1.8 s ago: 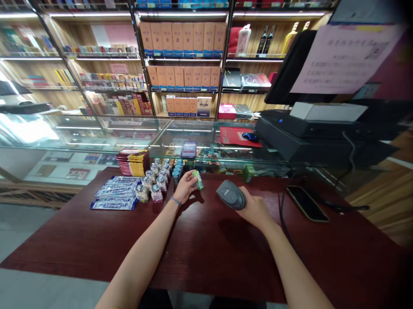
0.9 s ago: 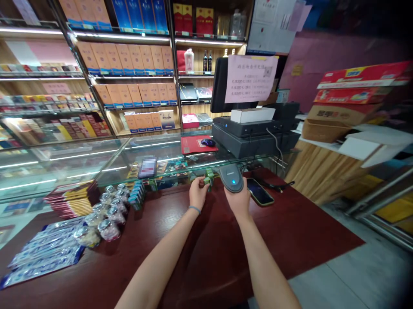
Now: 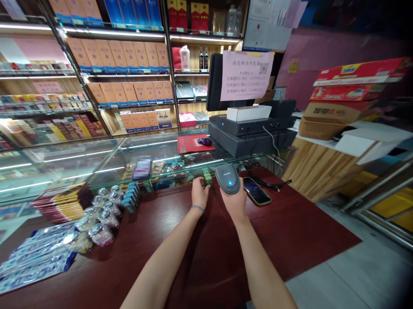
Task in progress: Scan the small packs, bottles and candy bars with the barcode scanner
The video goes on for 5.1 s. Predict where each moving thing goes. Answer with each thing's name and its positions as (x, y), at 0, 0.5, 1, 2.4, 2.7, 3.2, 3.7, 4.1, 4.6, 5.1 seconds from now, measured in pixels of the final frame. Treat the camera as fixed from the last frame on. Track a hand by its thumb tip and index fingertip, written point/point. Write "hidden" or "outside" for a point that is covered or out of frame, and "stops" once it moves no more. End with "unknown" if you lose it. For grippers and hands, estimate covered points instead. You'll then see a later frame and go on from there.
gray barcode scanner: (228, 179) (221, 182) (203, 194) hidden (181, 217) (196, 197) (229, 177) (233, 177) (234, 177) (231, 177)
small green pack: hidden hidden (149, 186) (150, 200) (151, 202) (153, 200) (197, 194) (210, 186) (211, 183) (208, 186)
left hand: (208, 186)/(204, 179) (164, 190)/(158, 185) (155, 190)/(147, 180) (148, 199)/(147, 190) (148, 199)/(149, 190) (151, 198)/(154, 189) (199, 194)/(195, 188) (212, 189)/(207, 185) (212, 187)/(206, 185) (210, 190)/(202, 182)
right hand: (221, 185)/(230, 179) (213, 188)/(222, 184) (199, 201)/(205, 194) unknown

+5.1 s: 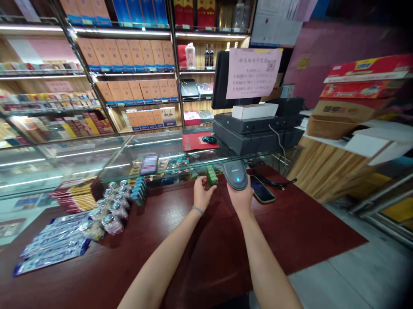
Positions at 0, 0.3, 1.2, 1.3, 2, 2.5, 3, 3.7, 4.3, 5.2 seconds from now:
gray barcode scanner: (235, 174) (226, 179) (196, 201) (196, 201) (193, 204) (181, 223) (188, 209) (219, 180) (229, 177) (231, 177)
small blue-green pack: (136, 197) (136, 197) (135, 194) (134, 196) (152, 204) (151, 207) (154, 206) (165, 203) (200, 174) (202, 171)
left hand: (215, 186)/(207, 179) (183, 188)/(177, 184) (150, 202)/(141, 188) (148, 202)/(141, 189) (146, 200)/(150, 193) (147, 200)/(153, 194) (156, 203)/(153, 193) (166, 208)/(166, 194) (201, 179)/(199, 173) (203, 176)/(201, 173)
right hand: (228, 181)/(237, 176) (219, 185)/(228, 180) (196, 208)/(197, 196) (196, 208)/(196, 196) (198, 211)/(194, 200) (191, 227)/(184, 219) (195, 214)/(190, 205) (213, 188)/(220, 182) (224, 182)/(232, 178) (224, 182)/(233, 178)

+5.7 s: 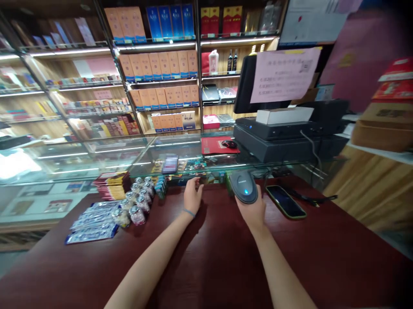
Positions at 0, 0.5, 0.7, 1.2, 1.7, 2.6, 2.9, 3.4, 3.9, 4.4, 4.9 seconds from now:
gray barcode scanner: (243, 186) (224, 197) (220, 199) (218, 201) (204, 213) (203, 214) (216, 200) (250, 184) (257, 184) (256, 184) (243, 186)
small blue-green pack: (159, 190) (159, 190) (157, 189) (160, 196) (168, 198) (170, 197) (175, 197) (209, 183) (223, 178) stops
left hand: (201, 186)/(200, 179) (163, 195)/(158, 187) (168, 197)/(160, 184) (165, 197)/(160, 187) (166, 195)/(167, 186) (166, 195)/(166, 184) (173, 197)/(171, 189) (209, 185)/(206, 179) (223, 182)/(220, 178) (222, 181)/(219, 176) (188, 185)/(184, 180)
right hand: (237, 192)/(246, 188) (218, 204)/(225, 197) (215, 206)/(221, 202) (213, 208)/(219, 201) (211, 221)/(207, 209) (212, 221)/(206, 211) (217, 207)/(219, 197) (242, 191)/(251, 187) (247, 188)/(256, 186) (246, 188)/(256, 185) (235, 193)/(244, 189)

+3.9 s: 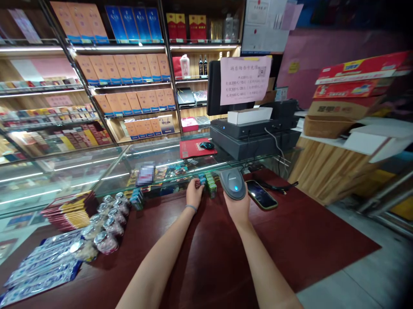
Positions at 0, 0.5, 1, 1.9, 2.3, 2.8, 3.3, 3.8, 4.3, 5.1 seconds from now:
gray barcode scanner: (232, 183) (232, 184) (220, 187) (195, 211) (193, 213) (179, 236) (192, 216) (203, 198) (223, 184) (228, 184)
small blue-green pack: (136, 202) (136, 202) (136, 202) (136, 201) (144, 208) (149, 211) (147, 210) (164, 206) (199, 189) (204, 183)
left hand: (203, 185)/(200, 181) (203, 184)/(199, 180) (166, 195)/(161, 190) (144, 207)/(136, 196) (140, 206)/(141, 197) (145, 208)/(150, 198) (143, 208)/(144, 196) (163, 208)/(160, 202) (199, 193)/(196, 188) (204, 187)/(201, 184)
right hand: (224, 189)/(232, 185) (223, 189)/(232, 184) (214, 195)/(221, 190) (195, 218)/(196, 206) (196, 221)/(193, 208) (189, 240)/(182, 230) unknown

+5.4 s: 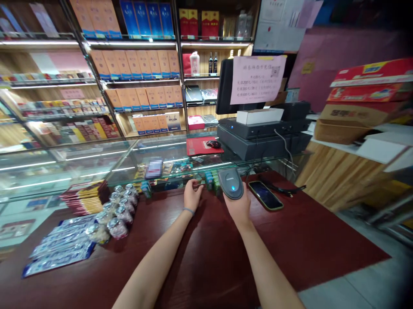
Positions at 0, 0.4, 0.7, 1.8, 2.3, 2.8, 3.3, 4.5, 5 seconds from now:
gray barcode scanner: (230, 183) (209, 195) (205, 199) (187, 221) (188, 220) (202, 199) (232, 182) (248, 178) (242, 179)
small blue-green pack: (146, 191) (145, 190) (143, 190) (161, 200) (161, 199) (163, 197) (182, 188) (211, 185) (211, 185)
left hand: (202, 186)/(198, 182) (153, 195)/(149, 190) (154, 195)/(145, 184) (159, 197)/(161, 189) (158, 195)/(161, 188) (161, 197)/(159, 188) (182, 190)/(178, 185) (211, 189)/(207, 183) (203, 190)/(197, 182)
right hand: (225, 189)/(233, 185) (207, 202)/(213, 194) (205, 205)/(209, 196) (197, 224)/(192, 209) (198, 225)/(191, 213) (204, 208)/(205, 196) (223, 189)/(233, 184) (236, 184)/(246, 182) (232, 186)/(241, 182)

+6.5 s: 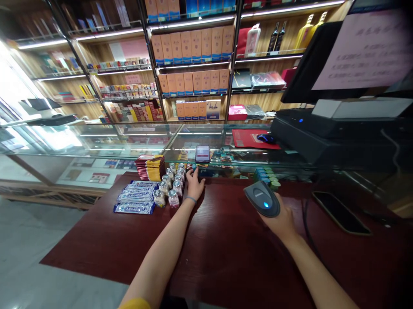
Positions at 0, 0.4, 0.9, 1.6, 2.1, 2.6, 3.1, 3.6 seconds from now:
gray barcode scanner: (262, 198) (263, 199) (264, 198) (242, 211) (261, 196) (311, 186) (318, 187) (317, 187)
small blue-green pack: (194, 169) (195, 169) (209, 175) (210, 178) (215, 179) (255, 184) (266, 187) (265, 187)
left hand: (203, 180)/(199, 168) (204, 179)/(201, 168) (210, 177)/(206, 172) (208, 175)/(210, 173) (215, 178)/(212, 169) (257, 186)/(250, 179) (265, 192)/(263, 184) (263, 192)/(262, 186)
right hand: (259, 206)/(264, 196) (259, 206)/(264, 196) (260, 205)/(266, 195) (253, 220)/(247, 208) (262, 206)/(265, 194) (296, 191)/(308, 187) (301, 191)/(313, 188) (299, 190)/(313, 188)

